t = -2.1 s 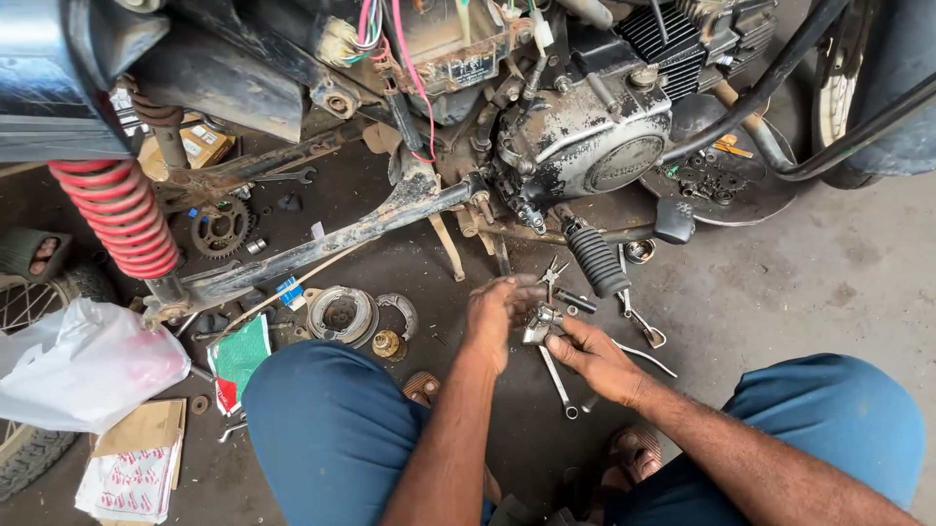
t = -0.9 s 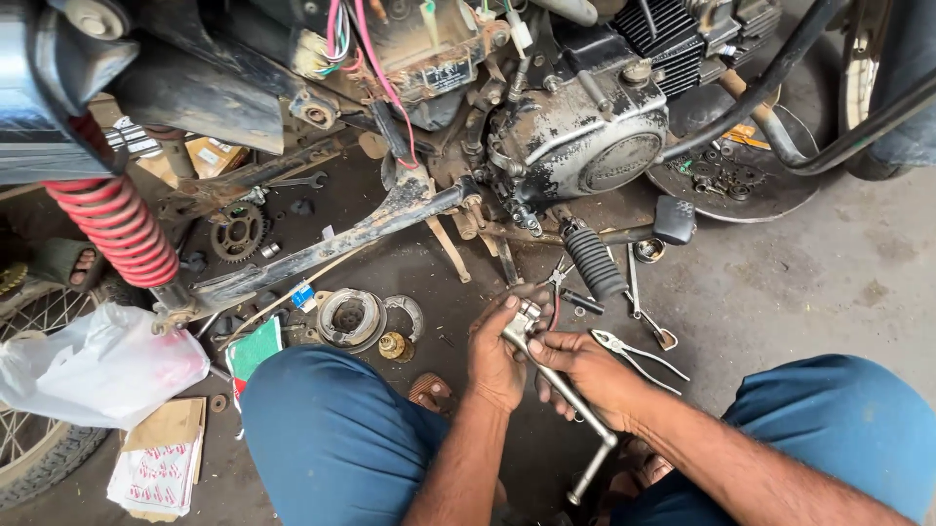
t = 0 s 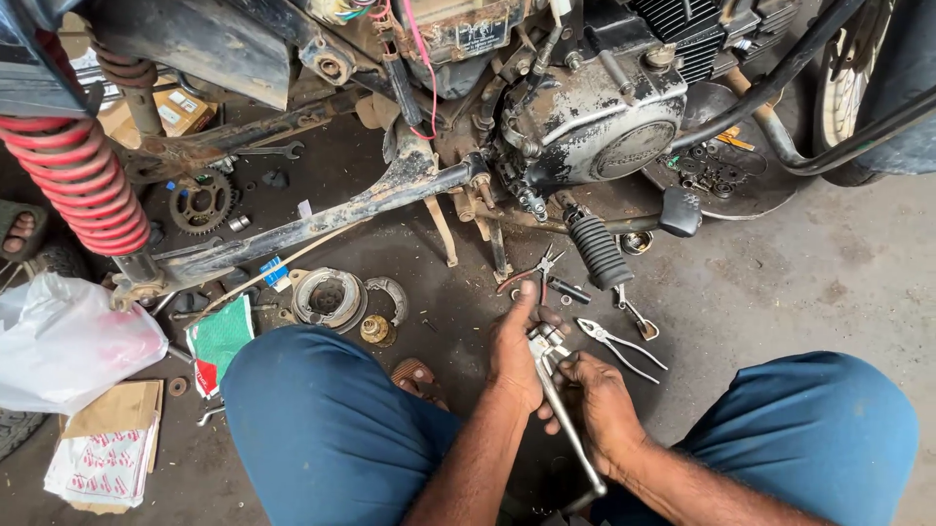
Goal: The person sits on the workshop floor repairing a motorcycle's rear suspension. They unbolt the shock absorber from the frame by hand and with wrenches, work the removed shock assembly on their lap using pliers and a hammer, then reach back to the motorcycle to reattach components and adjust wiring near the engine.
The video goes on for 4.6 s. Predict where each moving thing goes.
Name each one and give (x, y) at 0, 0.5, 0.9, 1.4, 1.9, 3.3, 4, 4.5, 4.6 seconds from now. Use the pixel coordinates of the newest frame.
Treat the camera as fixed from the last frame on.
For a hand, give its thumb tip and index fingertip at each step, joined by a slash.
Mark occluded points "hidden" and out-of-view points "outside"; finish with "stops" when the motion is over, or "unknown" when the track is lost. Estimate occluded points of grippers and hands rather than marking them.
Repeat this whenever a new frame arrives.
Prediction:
chrome kick-start lever: (565, 416) (564, 413) (566, 407) (561, 398) (549, 382) (572, 343) (631, 332) (622, 326) (618, 327)
small metal clamp piece: (550, 336) (545, 318) (551, 320) (549, 319) (524, 307) (514, 272) (512, 357) stops
left hand: (511, 282)/(540, 313) (548, 287)/(548, 292) (555, 288)/(553, 291) (554, 288)/(553, 291) (524, 274)/(525, 279) (506, 265)/(506, 262) (507, 358)/(506, 350) (536, 350)/(540, 337) (535, 344)/(545, 335)
right hand: (571, 364)/(559, 372) (551, 358)/(561, 369) (558, 365)/(569, 362) (557, 361)/(566, 356) (583, 312)/(594, 306) (562, 359)/(584, 368) (624, 346)/(638, 343) (618, 342)/(635, 346) (614, 344)/(632, 349)

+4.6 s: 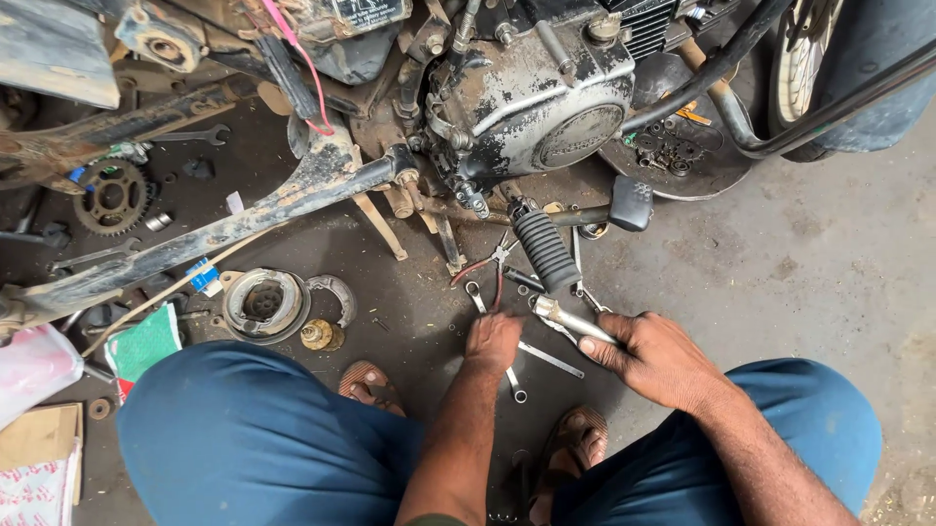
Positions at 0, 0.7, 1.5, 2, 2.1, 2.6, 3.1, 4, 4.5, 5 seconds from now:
chrome kick-start lever: (585, 327) (568, 332) (582, 293) (579, 219) (574, 212) (553, 181) (525, 181) (535, 181) (514, 197) (507, 199)
left hand: (506, 336)/(517, 326) (478, 295)/(490, 291) (507, 288)/(492, 273) (538, 240)/(528, 224) (537, 238)/(527, 223) (527, 227)/(519, 225) (520, 225)/(508, 227) (499, 279)/(484, 251) (470, 255)/(456, 234) (483, 224)/(476, 212)
right hand: (580, 347)/(601, 349) (564, 355)/(589, 362) (608, 337)/(604, 309) (583, 243)/(597, 207) (578, 234)/(588, 198) (556, 200)/(549, 161) (548, 180)/(533, 145) (556, 189)/(566, 143) (547, 193)/(535, 156) (530, 202)/(529, 168)

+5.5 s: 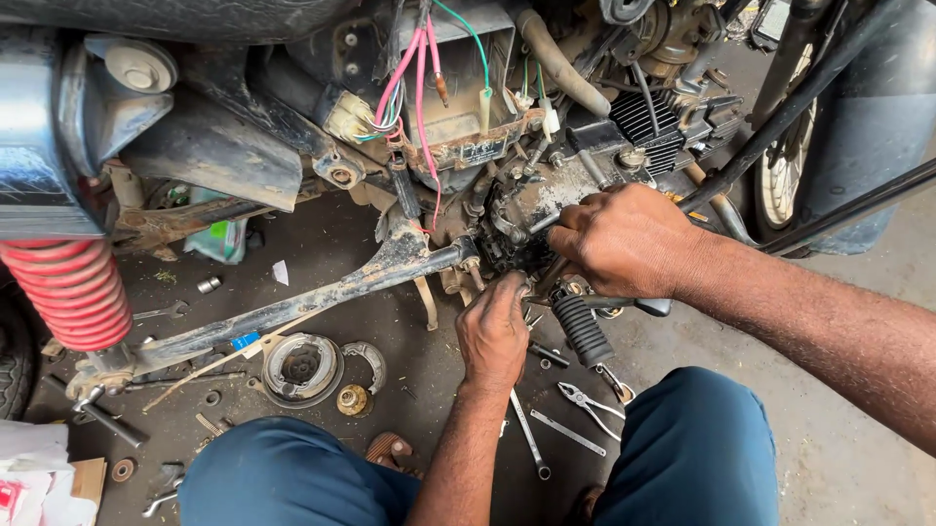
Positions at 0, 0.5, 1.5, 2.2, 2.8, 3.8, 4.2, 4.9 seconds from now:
chrome kick-start lever: (553, 272) (556, 268) (569, 251) (549, 268) (572, 291) (561, 207) (573, 206) (573, 206)
left hand: (517, 291)/(517, 272) (521, 297)/(529, 276) (510, 268)/(521, 279) (503, 262)/(521, 275) (505, 276)/(514, 262) (468, 307)/(473, 302) (478, 399)/(481, 394) (481, 401)/(480, 368)
right hand: (572, 278)/(573, 246) (582, 273)/(578, 249) (579, 263)/(608, 225) (559, 342)/(544, 263) (719, 336)/(725, 347) (612, 187)/(631, 158) (570, 266)/(585, 236) (557, 286)/(575, 274)

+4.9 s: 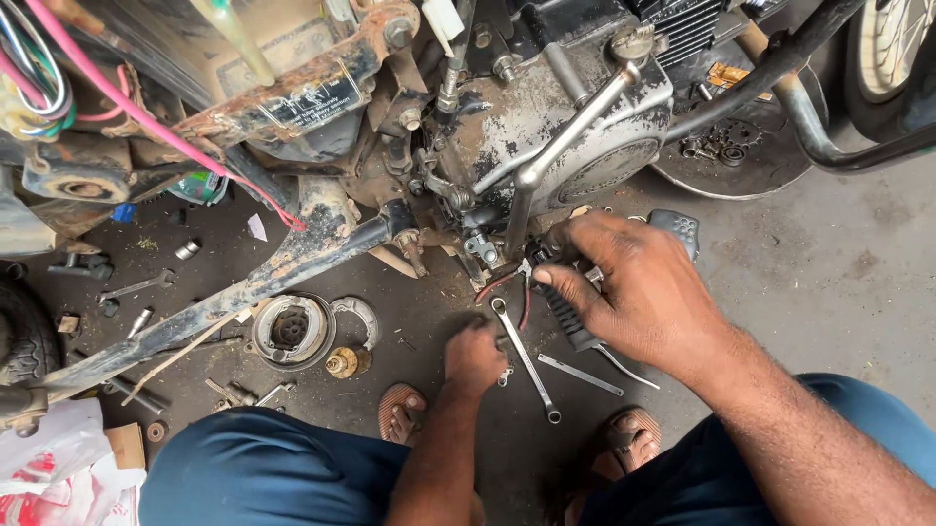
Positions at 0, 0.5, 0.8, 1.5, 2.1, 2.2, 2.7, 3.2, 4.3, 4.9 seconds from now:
chrome kick-start lever: (526, 178) (526, 178) (526, 178) (544, 180) (453, 357) (459, 354) (733, 230) (820, 203) (715, 213) (721, 302)
left hand: (498, 355)/(496, 319) (470, 349)/(468, 338) (465, 344)/(469, 336) (469, 337)/(466, 330) (454, 283)/(456, 280) (451, 299)/(457, 286) (617, 210)/(625, 203) (477, 432)/(466, 427) (658, 237)/(626, 201) (621, 265)/(601, 242)
right hand: (536, 278)/(568, 252) (528, 308)/(552, 267) (528, 312)/(550, 274) (528, 273)/(526, 250) (531, 295)/(545, 263) (536, 295)/(552, 265) (762, 166)/(766, 160) (780, 171)/(780, 161) (699, 211)/(699, 201) (750, 242)/(764, 163)

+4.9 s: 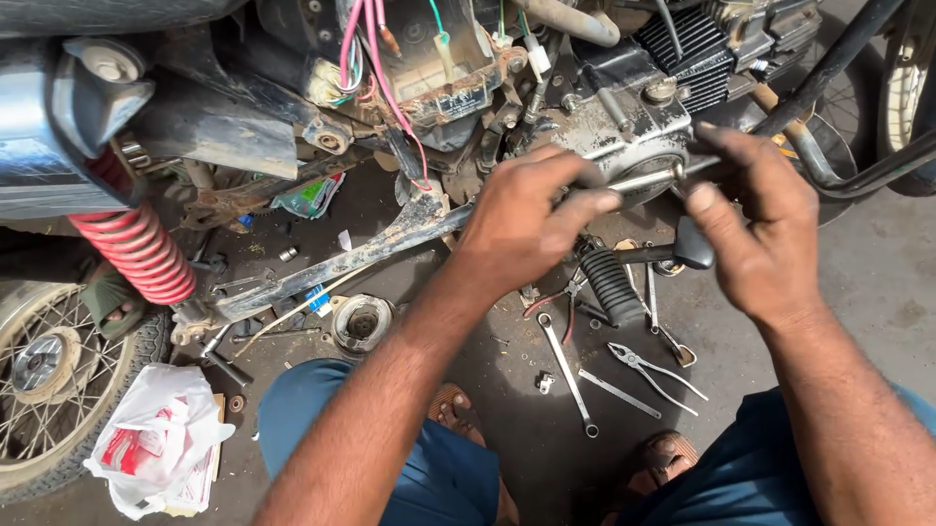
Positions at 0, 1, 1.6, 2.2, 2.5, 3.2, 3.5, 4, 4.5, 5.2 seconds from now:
chrome kick-start lever: (651, 178) (589, 161) (616, 145) (631, 177) (568, 254) (345, 375) (332, 358) (345, 359) (363, 361) (377, 366)
left hand: (610, 197)/(598, 186) (475, 294)/(475, 293) (538, 250)/(533, 223) (543, 262)/(539, 247) (560, 329)/(563, 299) (432, 338)/(451, 357) (403, 329)/(436, 350) (411, 330)/(439, 346) (437, 330)/(463, 331) (415, 331)/(479, 315)
right hand: (693, 186)/(703, 142) (557, 257)/(569, 214) (554, 253)/(557, 236) (564, 274)/(564, 252) (573, 332)/(556, 299) (553, 354)/(554, 349) (530, 344)/(526, 335) (526, 347)/(527, 340) (502, 369)/(502, 365) (495, 384)/(499, 377)

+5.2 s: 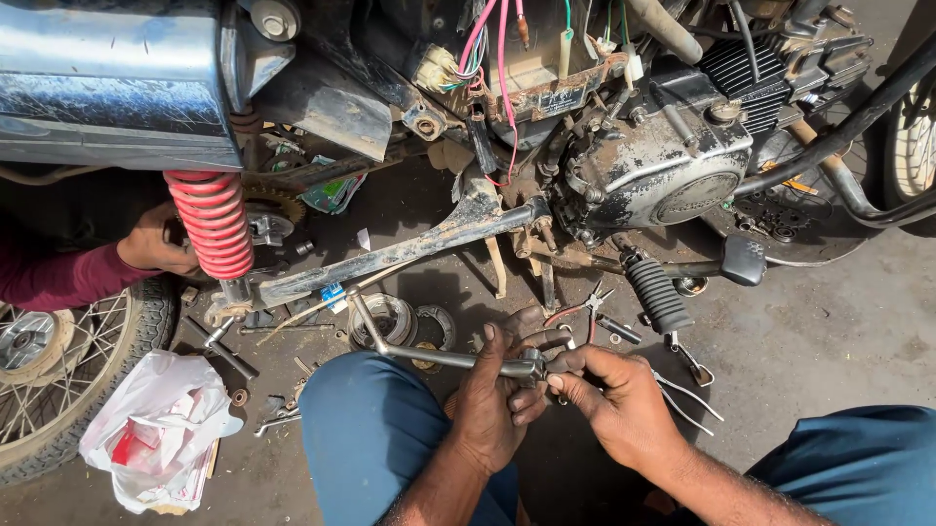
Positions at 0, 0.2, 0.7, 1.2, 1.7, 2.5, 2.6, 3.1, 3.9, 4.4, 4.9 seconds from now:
chrome kick-start lever: (436, 357) (437, 356) (433, 355) (502, 406) (614, 501) (664, 492) (671, 488) (688, 480) (645, 470) (604, 446) (493, 367)
left hand: (484, 321)/(537, 314) (486, 321)/(538, 314) (516, 335)/(537, 306) (585, 396)/(550, 311) (592, 499)/(605, 419) (643, 489)/(640, 431) (645, 478)/(626, 414) (679, 441)/(666, 417) (646, 474)/(638, 437) (595, 462)/(594, 422) (504, 381)/(490, 355)
right hand: (553, 382)/(554, 376) (552, 390)/(551, 373) (552, 392)/(550, 370) (579, 359)/(566, 367) (624, 473)/(612, 458) (659, 435)/(652, 434) (667, 431)/(661, 430) (695, 430)/(696, 433) (689, 480)/(677, 464) (631, 464)/(638, 442) (593, 369)/(588, 356)

